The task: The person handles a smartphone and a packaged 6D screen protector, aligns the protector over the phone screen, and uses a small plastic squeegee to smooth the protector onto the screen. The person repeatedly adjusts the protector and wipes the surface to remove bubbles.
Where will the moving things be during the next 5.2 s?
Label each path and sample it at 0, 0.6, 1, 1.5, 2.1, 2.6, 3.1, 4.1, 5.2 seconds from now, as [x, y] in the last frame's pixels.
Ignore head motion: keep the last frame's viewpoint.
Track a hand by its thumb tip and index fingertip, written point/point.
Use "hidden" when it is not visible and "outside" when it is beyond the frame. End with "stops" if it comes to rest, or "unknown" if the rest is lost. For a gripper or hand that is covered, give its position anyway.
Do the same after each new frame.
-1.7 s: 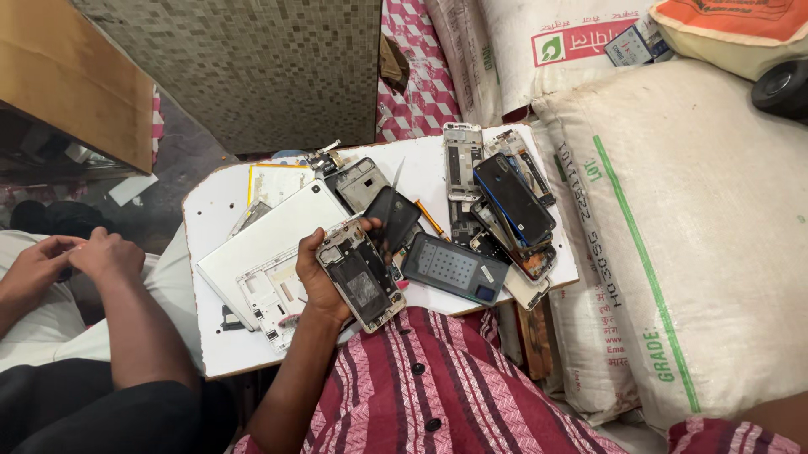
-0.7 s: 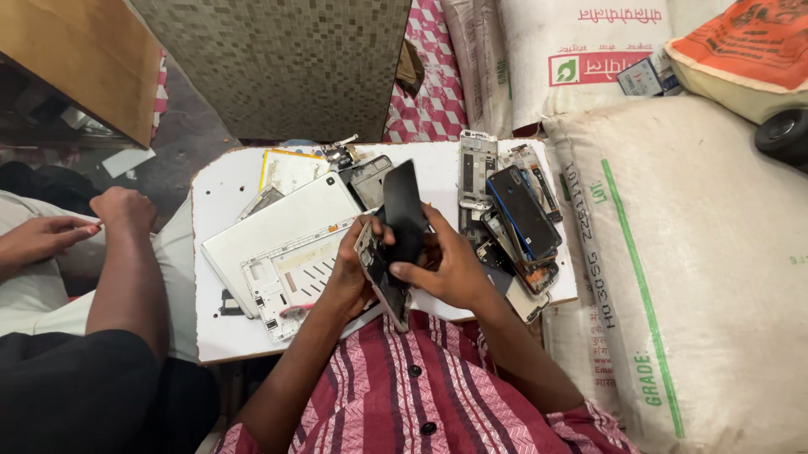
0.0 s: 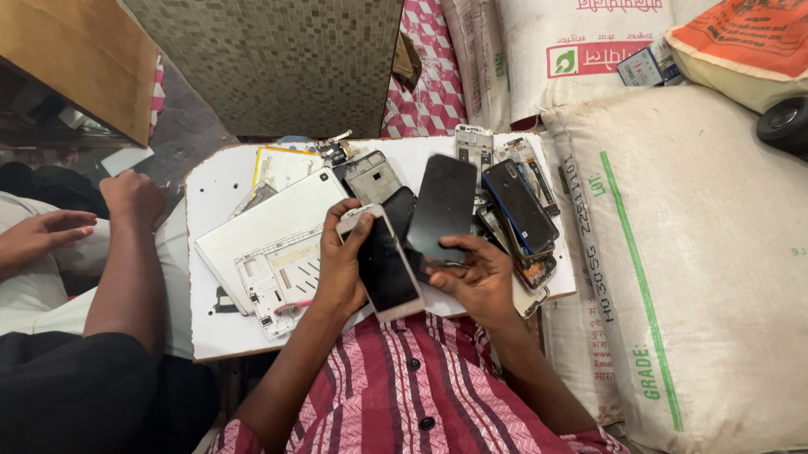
gold smartphone with open back: [381, 264] [371, 242] [377, 245] [383, 251] [358, 234] [357, 238] [362, 252] [372, 264] [370, 266]
black 6D screen protector: [443, 208] [439, 184] [495, 217] [460, 202] [489, 226] [484, 228] [483, 225] [460, 230] [465, 233]
left hand: [367, 221]/[359, 208] [363, 230]/[391, 203] [378, 240]/[400, 211] [389, 245]/[409, 221] [388, 252]/[360, 193] [403, 260]/[361, 200] [418, 274]/[388, 210] [428, 297]/[408, 234] [424, 304]/[416, 261]
right hand: [439, 276]/[445, 245] [431, 243]/[438, 219] [543, 218]/[538, 216] [430, 230]/[434, 218] [437, 260]/[444, 229] [423, 258]/[430, 245] [427, 252]/[428, 250] [421, 250]/[426, 248] [418, 247]/[426, 244]

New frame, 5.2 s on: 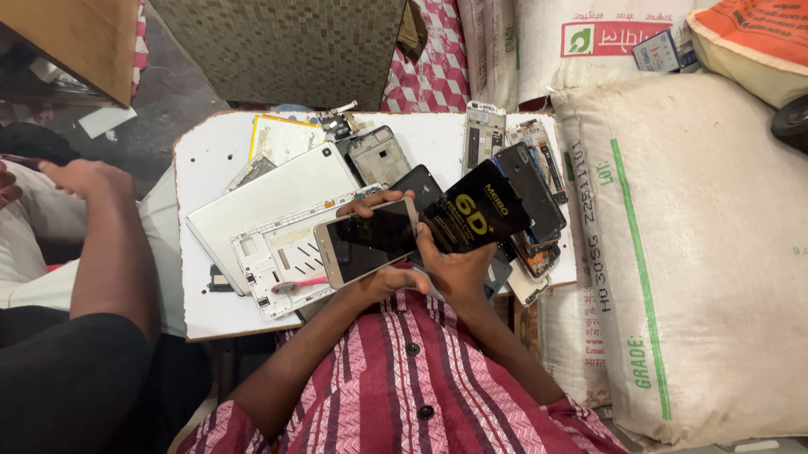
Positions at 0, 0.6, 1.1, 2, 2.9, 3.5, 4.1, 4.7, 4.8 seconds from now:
gold smartphone with open back: [369, 242] [371, 243] [368, 243] [369, 243] [373, 245] [377, 249] [378, 250] [383, 249] [384, 248]
left hand: [423, 284]/[417, 239] [417, 279]/[428, 277] [427, 278]/[424, 263] [414, 279]/[403, 239] [416, 271]/[430, 280] [415, 281]/[432, 282] [420, 282]/[426, 264] [428, 279]/[406, 230] [423, 282]/[434, 266]
right hand: [422, 225]/[430, 223] [424, 224]/[435, 219] [425, 228]/[435, 223] [426, 228]/[443, 218] [421, 225]/[428, 219] [426, 219]/[450, 208] [424, 220]/[437, 211] [421, 216]/[433, 206] [421, 214]/[425, 207]

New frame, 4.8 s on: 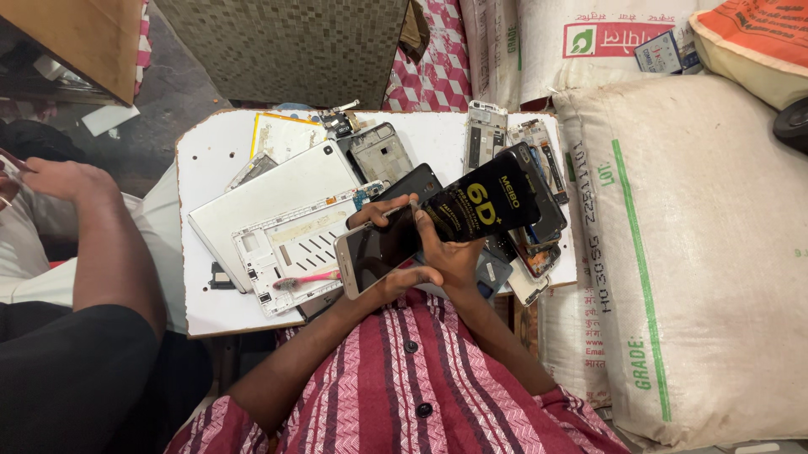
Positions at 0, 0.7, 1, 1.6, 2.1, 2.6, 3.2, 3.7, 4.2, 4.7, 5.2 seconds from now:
gold smartphone with open back: [385, 247] [380, 247] [378, 247] [375, 241] [371, 232] [374, 234] [370, 231] stops
black 6D screen protector: [481, 203] [484, 194] [491, 193] [490, 178] [489, 184] [481, 202] [447, 218] [426, 228] [439, 197] [458, 186] [505, 195]
left hand: [423, 282]/[435, 266] [428, 276]/[392, 216] [438, 271]/[420, 227] [432, 268]/[403, 212] [421, 259]/[385, 205] [423, 262]/[396, 206] [417, 258]/[384, 203] stops

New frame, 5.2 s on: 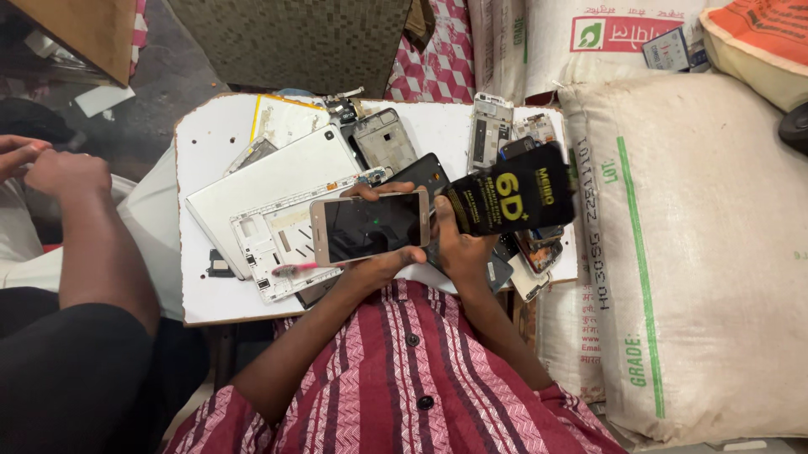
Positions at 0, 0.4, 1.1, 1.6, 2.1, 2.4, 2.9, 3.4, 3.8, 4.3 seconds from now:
black 6D screen protector: [509, 194] [477, 213] [439, 215] [436, 219] [445, 208] [445, 207] [463, 201] [460, 193] [472, 188] [440, 215]

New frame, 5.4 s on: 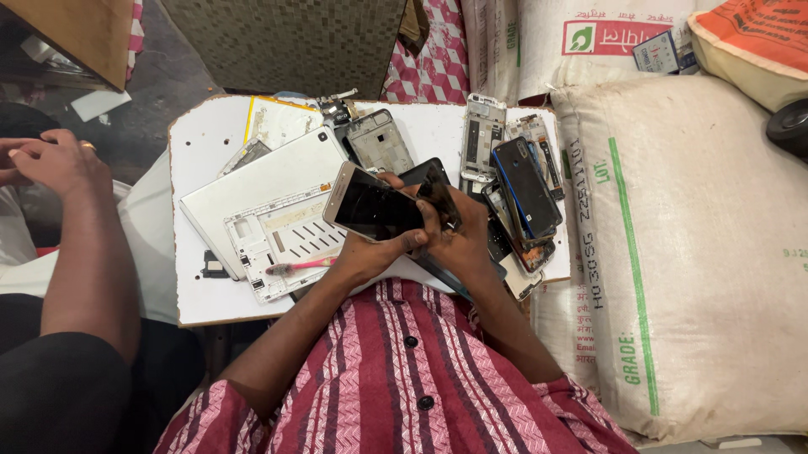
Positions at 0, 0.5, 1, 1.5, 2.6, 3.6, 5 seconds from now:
black 6D screen protector: [438, 199] [434, 202] [435, 191] [425, 188] [430, 201] [439, 195] [510, 176]
left hand: [423, 235]/[400, 183] [425, 234]/[406, 179] [429, 236]/[410, 177] [420, 226]/[403, 180] [415, 227]/[396, 183] [415, 227]/[394, 184] [410, 220]/[385, 180]
right hand: [418, 198]/[420, 192] [416, 198]/[423, 189] [413, 197]/[412, 189] [409, 196]/[406, 182] [418, 206]/[425, 200] [428, 207]/[437, 207] [447, 209]/[446, 209]

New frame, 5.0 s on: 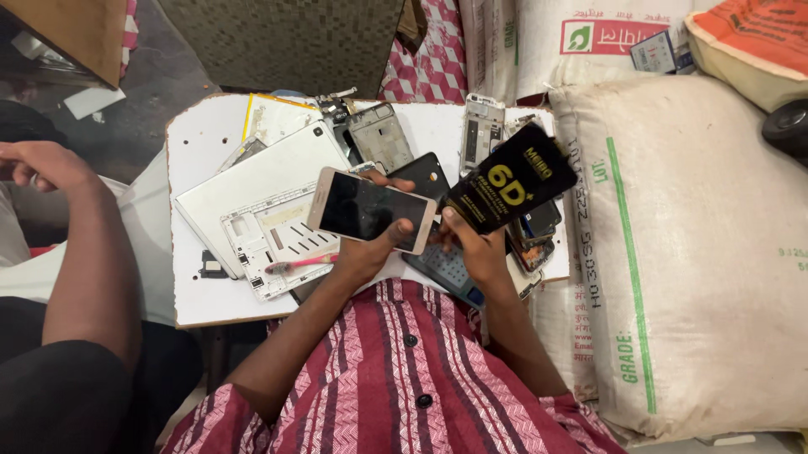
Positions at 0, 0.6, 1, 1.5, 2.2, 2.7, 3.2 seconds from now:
gold smartphone with open back: [371, 211] [410, 231] [427, 257] [414, 250] [416, 259] [414, 259] [409, 264]
black 6D screen protector: [508, 179] [539, 186] [528, 164] [529, 153] [507, 177] [502, 211] [468, 265]
left hand: [409, 223]/[384, 183] [441, 272]/[431, 201] [415, 219]/[434, 199] [417, 221]/[417, 194] [430, 232]/[428, 208] [423, 218]/[425, 210] [419, 219]/[426, 213]
right hand: [446, 212]/[444, 212] [464, 210]/[475, 196] [459, 203]/[475, 186] [490, 198]/[487, 183] [452, 190]/[452, 194] [446, 204]/[450, 199] [433, 231]/[437, 212]

